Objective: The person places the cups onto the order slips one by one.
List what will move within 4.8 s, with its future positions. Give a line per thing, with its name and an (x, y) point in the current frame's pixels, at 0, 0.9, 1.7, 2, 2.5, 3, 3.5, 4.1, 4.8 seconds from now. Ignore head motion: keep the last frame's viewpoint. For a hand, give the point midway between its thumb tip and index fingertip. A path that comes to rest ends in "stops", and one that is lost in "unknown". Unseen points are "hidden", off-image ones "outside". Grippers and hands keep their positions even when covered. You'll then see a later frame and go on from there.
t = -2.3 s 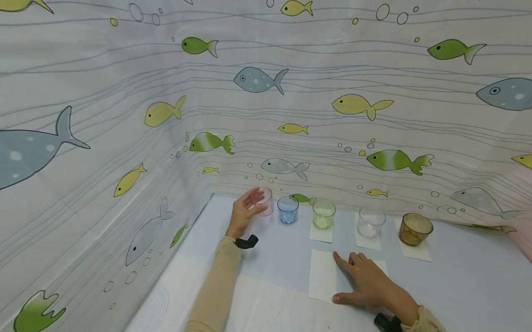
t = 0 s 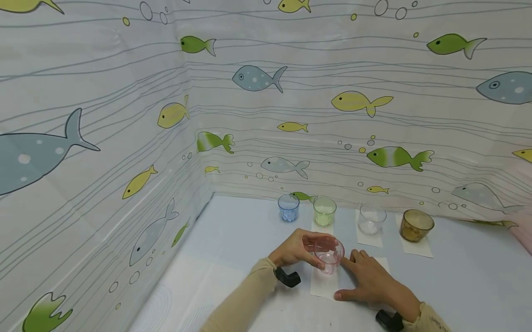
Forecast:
left hand: (325, 255) (323, 259) (324, 262) (325, 263) (319, 251) (281, 205) (276, 202) (283, 203) (286, 204)
right hand: (332, 281) (332, 280) (332, 282) (332, 281) (333, 276) (364, 267) (378, 279) stops

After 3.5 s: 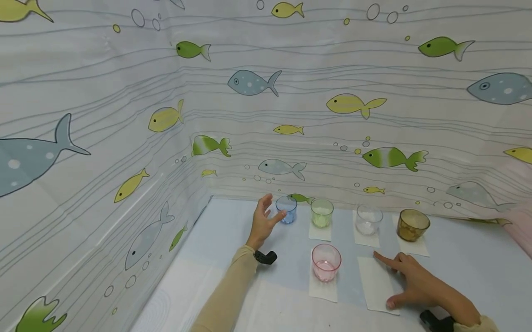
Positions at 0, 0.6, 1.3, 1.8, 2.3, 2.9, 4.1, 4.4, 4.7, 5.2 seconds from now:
blue glass cup: (286, 210) (286, 210) (287, 209) (284, 208) (295, 204) (334, 227) (390, 270) (393, 274) (390, 276) (386, 278)
left hand: (273, 204) (281, 205) (284, 206) (281, 204) (292, 202) (332, 225) (388, 267) (392, 273) (390, 274) (387, 277)
right hand: (376, 279) (378, 284) (377, 283) (378, 283) (377, 282) (378, 283) (384, 284) (382, 285) (387, 287) (383, 292)

